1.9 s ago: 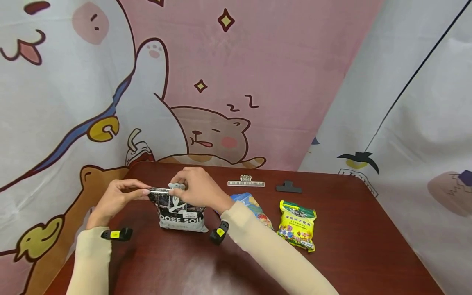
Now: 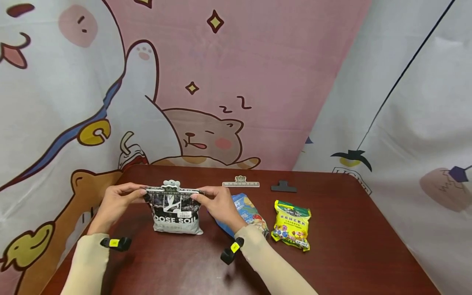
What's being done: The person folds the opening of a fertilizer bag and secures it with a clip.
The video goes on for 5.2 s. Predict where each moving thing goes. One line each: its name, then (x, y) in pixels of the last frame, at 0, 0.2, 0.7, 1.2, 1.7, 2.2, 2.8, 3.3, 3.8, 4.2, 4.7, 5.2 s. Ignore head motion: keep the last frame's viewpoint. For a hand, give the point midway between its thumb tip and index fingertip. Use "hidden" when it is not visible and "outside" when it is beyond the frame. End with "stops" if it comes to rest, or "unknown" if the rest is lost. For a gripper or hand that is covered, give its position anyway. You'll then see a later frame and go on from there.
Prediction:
black and white soil bag: (175, 212) (175, 212) (173, 215) (169, 219) (166, 221) (169, 220) (169, 221) (173, 220) stops
silver metal clip: (171, 188) (173, 186) (174, 185) (174, 189) (176, 192) (179, 195) (180, 196) stops
left hand: (150, 190) (152, 188) (154, 185) (156, 188) (158, 194) (160, 197) (161, 195) (161, 185) (169, 177) (190, 184) (210, 204) (218, 213)
right hand: (196, 195) (197, 192) (196, 189) (196, 192) (197, 196) (200, 198) (199, 198) (203, 195) (215, 184) (233, 177) (249, 178) (251, 190)

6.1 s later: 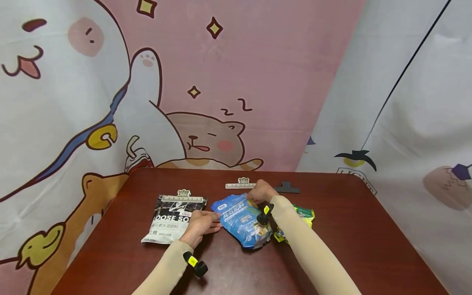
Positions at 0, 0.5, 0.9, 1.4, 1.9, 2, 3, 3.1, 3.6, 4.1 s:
blue fertilizer bag: (243, 220) (243, 220) (244, 215) (245, 209) (245, 205) (245, 203) (245, 191) stops
left hand: (225, 217) (225, 216) (224, 211) (225, 200) (227, 191) stops
right hand: (253, 200) (254, 197) (256, 194) (262, 188) (269, 188) (269, 187) (273, 189) (273, 190) (272, 191) (267, 190)

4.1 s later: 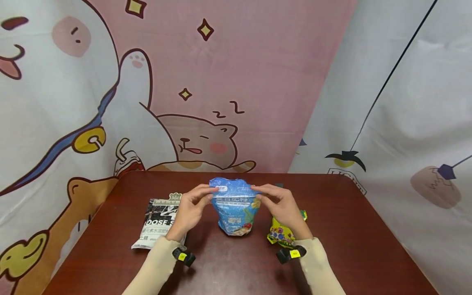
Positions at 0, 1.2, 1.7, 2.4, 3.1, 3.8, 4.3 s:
blue fertilizer bag: (235, 207) (236, 215) stops
left hand: (220, 192) (223, 201) (228, 200) (241, 201) (238, 202) (235, 202) (232, 201)
right hand: (259, 193) (257, 200) (253, 200) (240, 202) (243, 203) (245, 202) (247, 201)

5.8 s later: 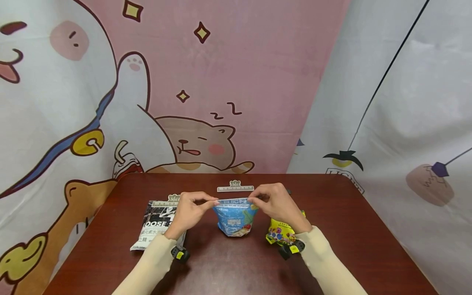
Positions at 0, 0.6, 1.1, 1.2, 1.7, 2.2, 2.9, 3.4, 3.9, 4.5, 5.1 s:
right hand: (254, 202) (259, 201) (258, 198) (258, 199) (259, 196) (255, 184) (246, 181) (242, 184) (238, 185) stops

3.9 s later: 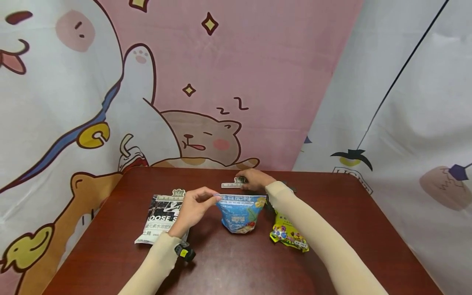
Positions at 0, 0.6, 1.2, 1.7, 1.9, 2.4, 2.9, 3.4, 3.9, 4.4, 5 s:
silver metal clip: (239, 184) (239, 183) (238, 184) (237, 184) (237, 185) (239, 183) (246, 180) (251, 178) (254, 179) (250, 181) (243, 189)
right hand: (243, 182) (243, 181) (243, 180) (242, 184) (242, 184) (244, 180) (251, 176) (258, 174) (261, 173) (260, 176) (253, 183)

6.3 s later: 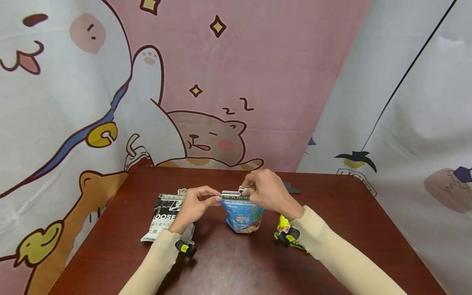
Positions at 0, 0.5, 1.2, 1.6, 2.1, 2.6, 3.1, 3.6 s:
right hand: (248, 191) (246, 193) (245, 193) (247, 191) (268, 189) (274, 199) (273, 201) (271, 204)

